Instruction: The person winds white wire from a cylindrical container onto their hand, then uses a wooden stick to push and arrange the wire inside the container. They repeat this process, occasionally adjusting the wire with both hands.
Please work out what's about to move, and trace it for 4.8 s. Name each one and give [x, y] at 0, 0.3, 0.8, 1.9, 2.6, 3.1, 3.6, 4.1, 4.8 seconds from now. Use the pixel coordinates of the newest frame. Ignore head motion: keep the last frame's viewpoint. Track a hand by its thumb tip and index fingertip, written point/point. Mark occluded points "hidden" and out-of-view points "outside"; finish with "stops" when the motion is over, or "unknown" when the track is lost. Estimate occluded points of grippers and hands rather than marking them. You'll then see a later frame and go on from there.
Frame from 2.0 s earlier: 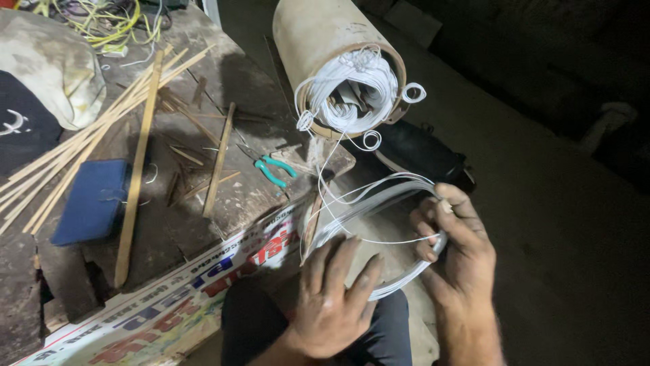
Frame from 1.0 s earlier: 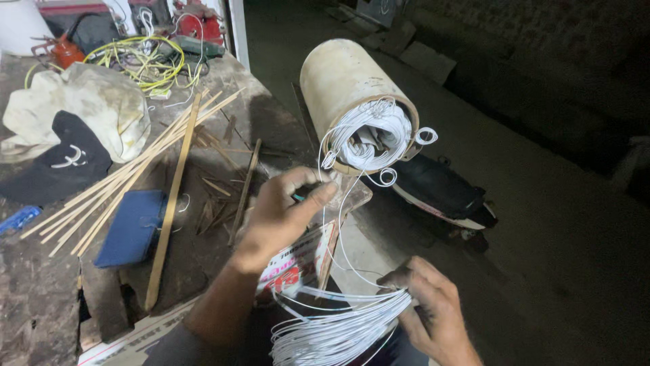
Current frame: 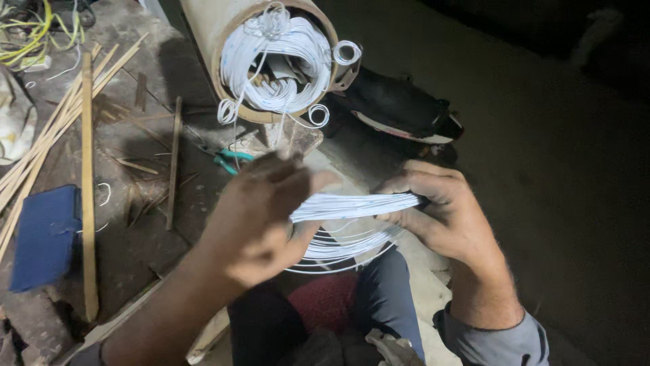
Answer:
white wire coil: [343, 226] [363, 203] [342, 197] [325, 209] [318, 215] [343, 212] [360, 205] [353, 233] [321, 194]
left hand: [321, 223]/[330, 177] [338, 282]/[308, 163] [306, 265]/[294, 209] [295, 232]/[282, 196] [284, 204]/[284, 176] [293, 209]/[289, 182] [273, 210]/[267, 183] [249, 191]/[246, 176] [281, 196]/[283, 175]
right hand: [387, 213]/[385, 195] [416, 174]/[411, 169] [396, 178]/[387, 190] [351, 188]/[357, 160] [351, 210]/[351, 184] [410, 199]/[398, 214] [436, 178]/[431, 187] [414, 201]/[414, 187] [351, 155]/[353, 111]

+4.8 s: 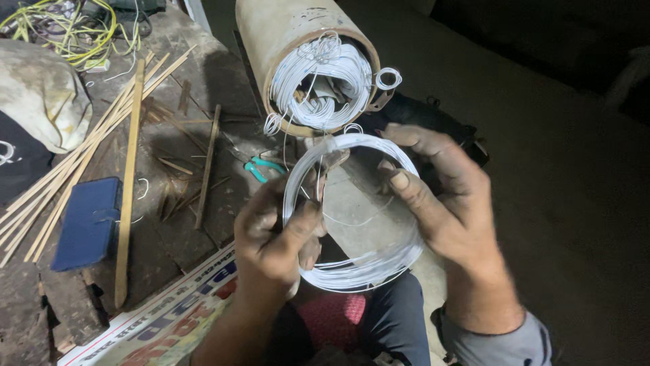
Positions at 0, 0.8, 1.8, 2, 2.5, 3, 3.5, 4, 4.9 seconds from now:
white wire coil: [352, 211] [332, 212] [341, 221] [343, 225] [339, 227] [342, 230] [340, 231] [335, 243] [343, 238]
left hand: [313, 209]/[316, 189] [301, 174]/[316, 195] [319, 202]/[327, 201] [325, 213]/[324, 193] [332, 217]/[320, 194] [331, 215]/[332, 205] [322, 204]/[322, 200] [322, 210]/[324, 205] [346, 230]/[335, 213]
right hand: [387, 176]/[392, 135] [365, 169]/[365, 148] [365, 203]/[360, 181] [359, 215]/[361, 190] [355, 204]/[356, 190] [351, 204]/[349, 190] [348, 214]/[352, 194] [346, 216]/[344, 201] [363, 217]/[356, 200]

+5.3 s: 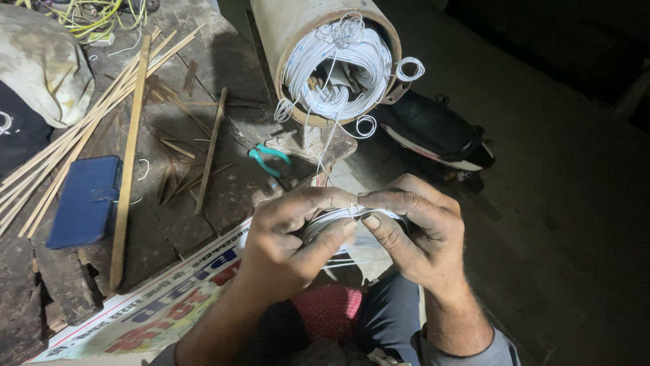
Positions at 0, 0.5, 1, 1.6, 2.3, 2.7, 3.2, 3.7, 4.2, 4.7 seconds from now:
left hand: [347, 229]/[353, 210] [349, 231]/[345, 207] [352, 240]/[343, 200] [355, 242]/[346, 201] [347, 241]/[347, 201] [339, 219]/[358, 212] [358, 235]/[364, 215] [328, 211]/[347, 189] [335, 216]/[336, 198] [347, 232]/[344, 204]
right hand: [367, 218]/[366, 199] [368, 216]/[371, 197] [366, 233]/[365, 209] [360, 234]/[359, 213] [360, 233]/[368, 212] [368, 227]/[377, 207] [369, 228]/[372, 200] [367, 210]/[376, 195] [361, 221]/[376, 201] [365, 213]/[373, 194]

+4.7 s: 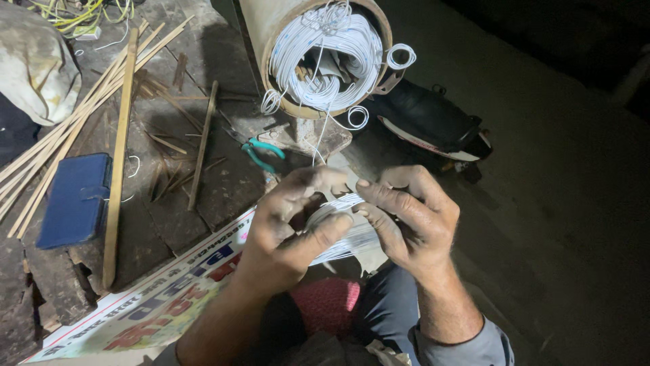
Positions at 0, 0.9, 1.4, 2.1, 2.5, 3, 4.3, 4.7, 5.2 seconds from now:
white wire coil: [340, 222] [339, 226] [340, 222] [345, 225] [350, 236] [353, 230] [340, 235] [342, 241] [340, 247]
left hand: [340, 224]/[336, 196] [331, 219]/[336, 176] [357, 227]/[329, 163] [359, 240]/[347, 186] [339, 245]/[358, 171] [359, 243]/[355, 192] [361, 248]/[348, 184] [361, 252]/[359, 194] [357, 261]/[342, 199]
right hand: [358, 204]/[366, 185] [366, 202]/[374, 188] [366, 205]/[373, 190] [367, 205]/[376, 196] [385, 198]/[390, 190] [385, 205]/[391, 197] [374, 229]/[379, 219] [370, 241]/[375, 233] [369, 251]/[371, 234]

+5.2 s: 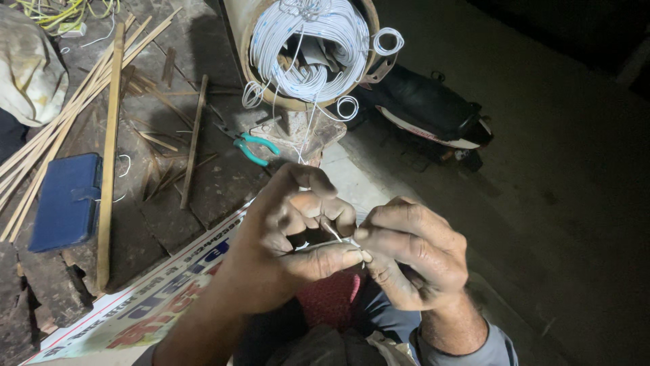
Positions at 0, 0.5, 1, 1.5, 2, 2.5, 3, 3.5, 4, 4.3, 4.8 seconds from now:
white wire coil: [330, 244] [325, 235] [320, 237] [332, 210] [326, 197] [307, 180] [300, 182] [286, 213] [280, 202] [261, 178] [282, 177]
left hand: [348, 259]/[332, 194] [347, 237]/[327, 214] [339, 244]/[342, 223] [298, 187]/[299, 156] [332, 290]/[341, 119] [338, 224]/[284, 59] [334, 209]/[348, 106] [173, 145]/[255, 91] [116, 61]/[231, 13] outside outside
right hand: [361, 247]/[363, 230] [359, 237]/[358, 220] [353, 244]/[351, 225] [376, 177]/[382, 143] [359, 172]/[365, 116] [320, 293]/[406, 155] [326, 266]/[377, 194] [369, 245]/[363, 210] [300, 191]/[296, 136] [336, 166]/[315, 131] [346, 149]/[328, 118]

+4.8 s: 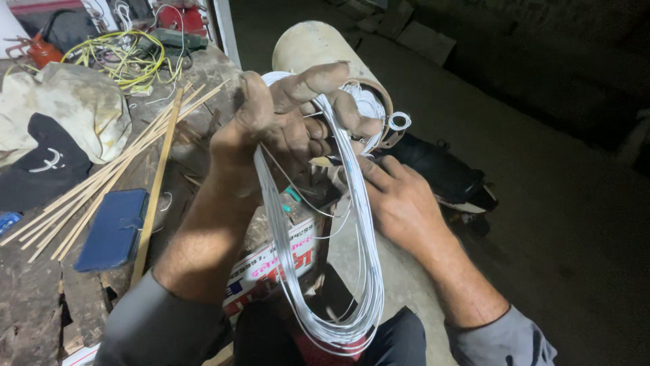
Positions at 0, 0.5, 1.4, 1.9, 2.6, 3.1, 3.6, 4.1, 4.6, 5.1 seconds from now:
white wire coil: [320, 216] [349, 245] [378, 245] [361, 242] [346, 236] [351, 240] [355, 242] [361, 235] [360, 241] [356, 245]
left hand: [242, 82]/[344, 75] [312, 132]/[365, 118] [341, 129]/[320, 122] [319, 173]/[315, 134] [335, 169]/[353, 138] [355, 130]/[394, 79] [361, 113]/[381, 111] [345, 105]/[369, 75] [277, 161]/[264, 124] [339, 196]/[334, 156]
right hand: [362, 202]/[349, 176] [351, 209]/[377, 186] [394, 216]/[396, 206] [378, 189]/[380, 176] [359, 188]/[361, 175] [367, 192]/[369, 180] [371, 191]/[373, 177] [372, 194]/[376, 179] [374, 187]/[377, 173] [369, 189]/[371, 174]

